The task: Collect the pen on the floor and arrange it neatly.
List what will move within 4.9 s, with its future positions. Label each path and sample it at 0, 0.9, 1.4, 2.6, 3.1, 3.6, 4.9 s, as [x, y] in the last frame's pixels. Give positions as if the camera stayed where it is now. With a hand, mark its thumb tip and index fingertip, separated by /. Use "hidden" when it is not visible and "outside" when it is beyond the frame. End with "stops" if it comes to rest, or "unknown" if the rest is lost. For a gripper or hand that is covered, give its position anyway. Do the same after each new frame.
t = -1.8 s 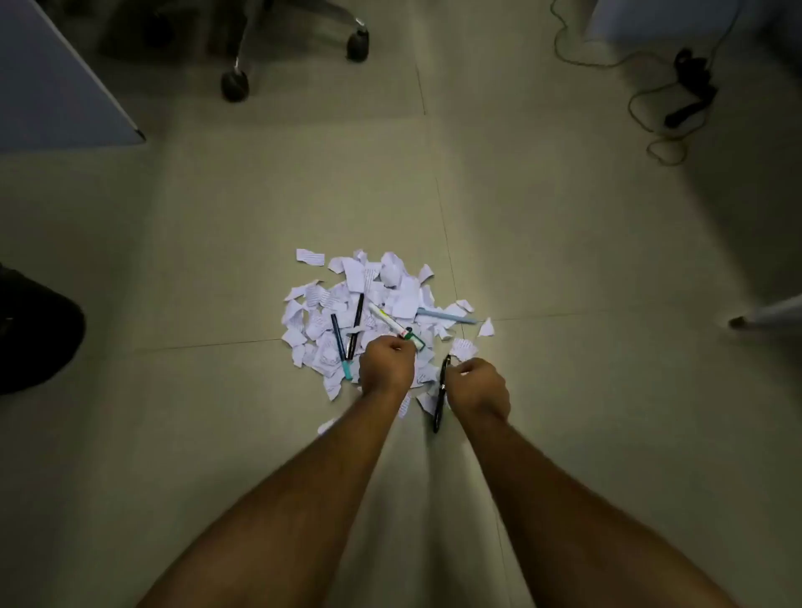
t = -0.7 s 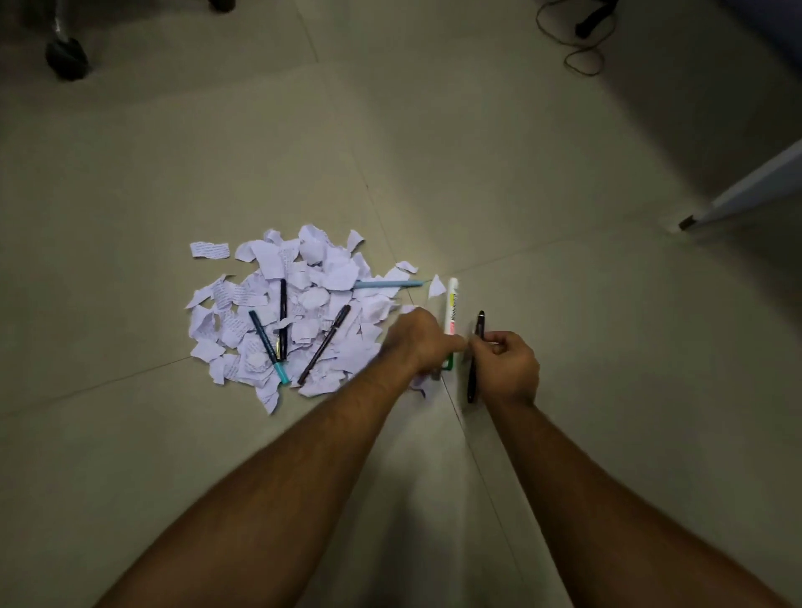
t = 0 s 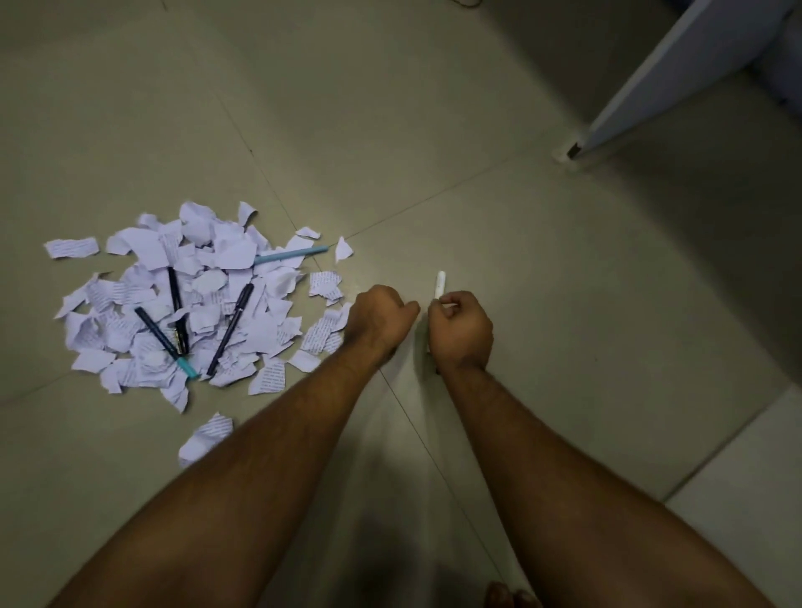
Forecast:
slim dark pen: [231, 330] [227, 311] [361, 305] [476, 331] stops
light blue pen: [291, 255] [258, 273] [411, 296] [444, 360] [444, 360] [444, 360] hidden
dark blue pen with teal cap: [167, 343] [167, 343] [167, 343] [141, 325] [167, 334] [163, 317] [491, 358]
glossy black pen: [178, 310] [178, 310] [178, 310] [178, 310] [169, 301] [191, 291] [517, 359]
left hand: [416, 302]/[404, 321] [224, 310]/[216, 309] [367, 297]/[361, 303] [181, 329]/[181, 332] [161, 329]/[156, 345] [161, 301]/[167, 328] [499, 355]/[492, 359]
right hand: [438, 305]/[440, 303] [282, 270]/[278, 264] [405, 311]/[412, 304] [208, 303]/[214, 295] [161, 310]/[192, 304] [196, 303]/[196, 315] [509, 370]/[509, 374]

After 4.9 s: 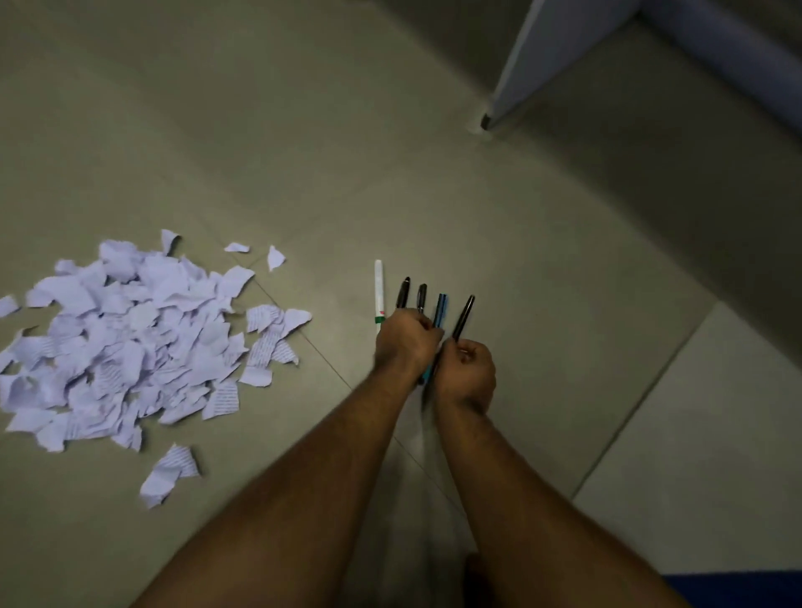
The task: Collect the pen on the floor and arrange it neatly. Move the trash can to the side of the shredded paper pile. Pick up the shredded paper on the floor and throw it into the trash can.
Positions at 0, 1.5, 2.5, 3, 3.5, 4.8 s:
glossy black pen: [459, 328] hidden hidden hidden hidden [392, 352]
left hand: [440, 328]/[436, 334] outside outside outside outside [158, 407]/[158, 397]
right hand: [453, 341]/[455, 344] outside outside outside outside [203, 390]/[202, 377]

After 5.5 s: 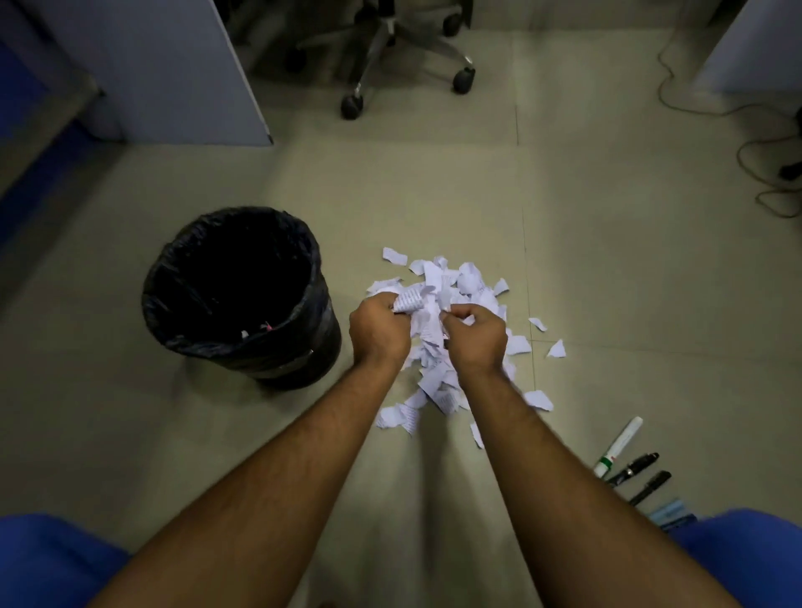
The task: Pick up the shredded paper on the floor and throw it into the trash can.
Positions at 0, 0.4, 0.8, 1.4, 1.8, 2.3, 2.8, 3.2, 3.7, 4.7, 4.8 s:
handful of torn paper: [424, 311] [269, 242] [260, 322] [260, 322] [260, 322] [260, 322] [260, 322] [260, 322] [260, 322] hidden hidden
handful of torn paper: hidden hidden hidden hidden [448, 358] [457, 364] [437, 368] [436, 371] [410, 284] [269, 314] [269, 314]
left hand: [402, 311]/[408, 317] [238, 215]/[238, 244] [209, 270]/[198, 257] [398, 282]/[412, 278] [449, 383]/[418, 332] [443, 387]/[436, 321] [437, 379]/[430, 357] [409, 371]/[411, 375] [391, 286]/[387, 297] [314, 243]/[315, 240] [357, 250]/[363, 248]
right hand: [444, 313]/[445, 311] [273, 228]/[272, 228] [230, 256]/[242, 234] [426, 294]/[418, 282] [449, 368]/[492, 334] [470, 356]/[501, 328] [434, 390]/[441, 350] [454, 372]/[452, 374] [423, 285]/[420, 297] [333, 222]/[326, 206] [380, 244]/[374, 228]

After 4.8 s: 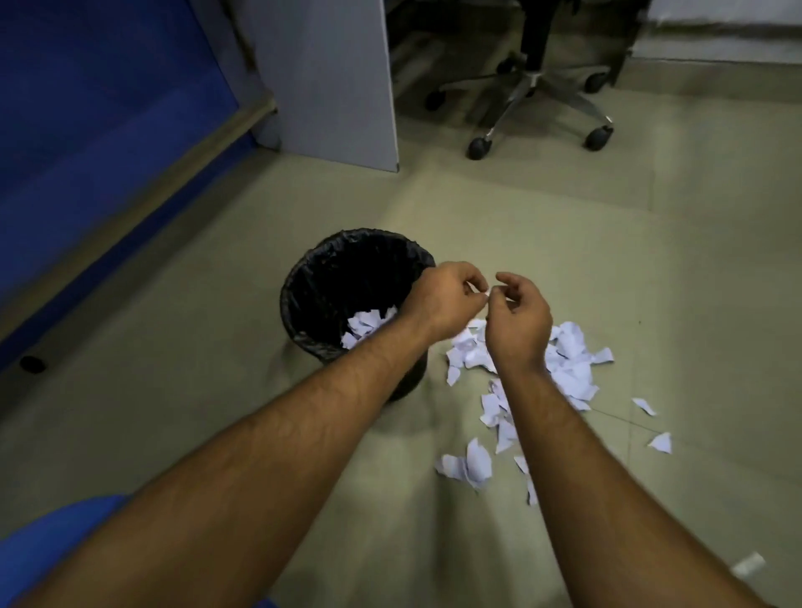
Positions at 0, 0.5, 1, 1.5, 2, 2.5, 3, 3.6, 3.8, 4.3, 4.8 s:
handful of torn paper: hidden [524, 379] [516, 414] [514, 421] [473, 327] [372, 284] [369, 318] stops
handful of torn paper: hidden hidden hidden hidden hidden hidden hidden [506, 445] [530, 450] [519, 441] [525, 456]
left hand: [483, 294]/[488, 293] [514, 403]/[512, 359] [500, 429]/[510, 405] [491, 423]/[493, 421] [459, 340]/[464, 350] [354, 286]/[348, 267] [452, 292]/[461, 280] [496, 470]/[479, 443] [508, 437]/[505, 410] [494, 449]/[509, 393] [515, 458]/[517, 438]
right hand: [503, 292]/[500, 276] [527, 396]/[545, 376] [530, 430]/[533, 414] [540, 432]/[534, 434] [498, 331]/[500, 349] [379, 280]/[380, 272] [475, 277]/[470, 271] [535, 475]/[576, 464] [554, 467]/[586, 447] [525, 467]/[564, 425] [528, 476]/[541, 438]

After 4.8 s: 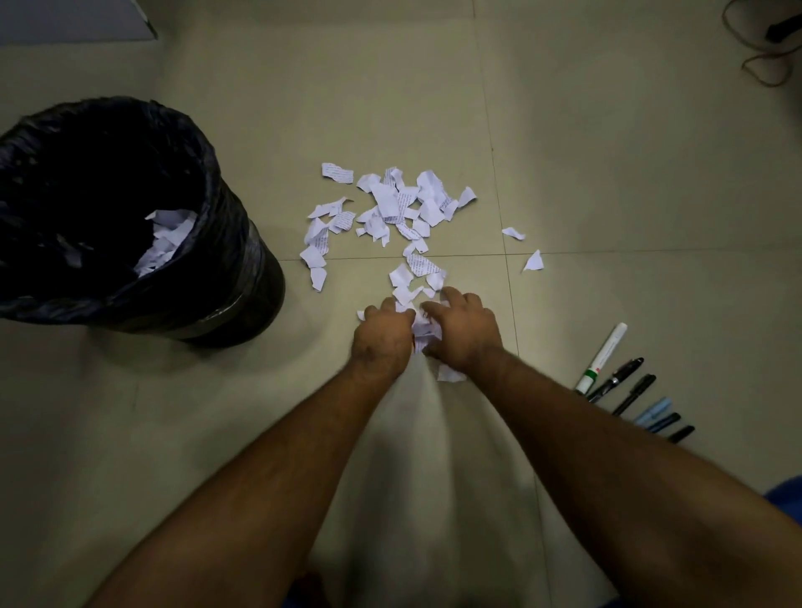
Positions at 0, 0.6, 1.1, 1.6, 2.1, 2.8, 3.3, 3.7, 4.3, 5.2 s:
handful of torn paper: [424, 328] [397, 310] [205, 152] [163, 242] stops
handful of torn paper: hidden hidden hidden hidden hidden [404, 205] [417, 244] [427, 280] [413, 274] [430, 266]
left hand: [408, 335]/[405, 314] [393, 315]/[389, 319] [142, 137]/[136, 128] [72, 196]/[58, 171] [268, 167]/[283, 163] [427, 220]/[418, 198] [440, 239]/[434, 230] [421, 225]/[416, 207] [396, 204]/[382, 191] [430, 269]/[411, 242]
right hand: [424, 346]/[427, 304] [403, 308]/[400, 303] [170, 104]/[169, 105] [119, 189]/[107, 165] [317, 155]/[315, 156] [466, 279]/[478, 258] [466, 278]/[478, 261] [467, 279]/[484, 256] [467, 280]/[477, 260] [452, 277]/[458, 257]

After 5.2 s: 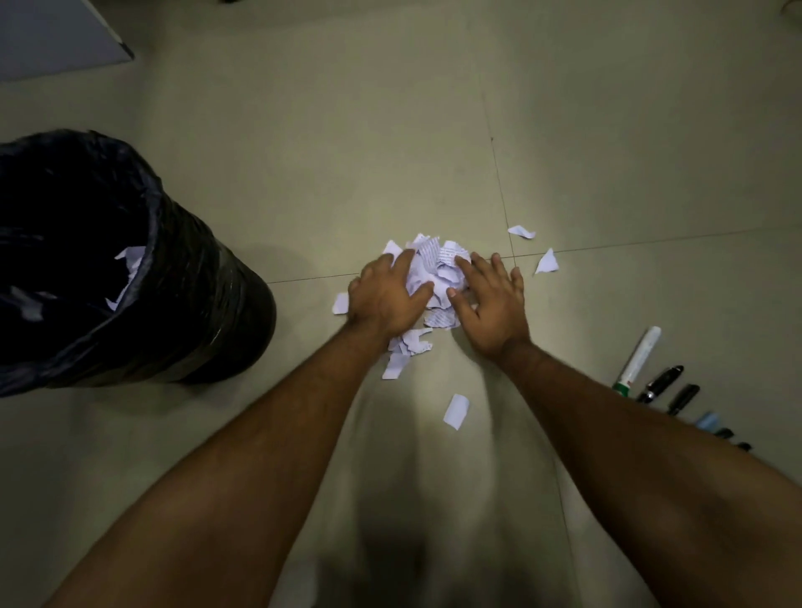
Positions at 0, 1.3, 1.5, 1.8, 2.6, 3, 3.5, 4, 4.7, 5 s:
handful of torn paper: [434, 273] [390, 221] [289, 133] [68, 135] [127, 282] stops
pile of torn white paper: [407, 345] [407, 345] [407, 345] [407, 345] [407, 345] [407, 345] [440, 350] [425, 357] [428, 359] [432, 357]
left hand: [429, 282]/[407, 252] [327, 252]/[347, 235] [193, 159]/[230, 157] outside [276, 170]/[291, 149] [455, 334]/[418, 278] [463, 373]/[437, 286] [407, 332]/[400, 306] [400, 393]/[388, 333] [401, 392]/[413, 333]
right hand: [454, 289]/[461, 263] [398, 241]/[404, 274] [247, 120]/[269, 199] outside [330, 166]/[329, 155] [489, 298]/[512, 271] [449, 278]/[465, 252] [455, 347]/[460, 316] [423, 407]/[464, 358] [432, 403]/[461, 324]

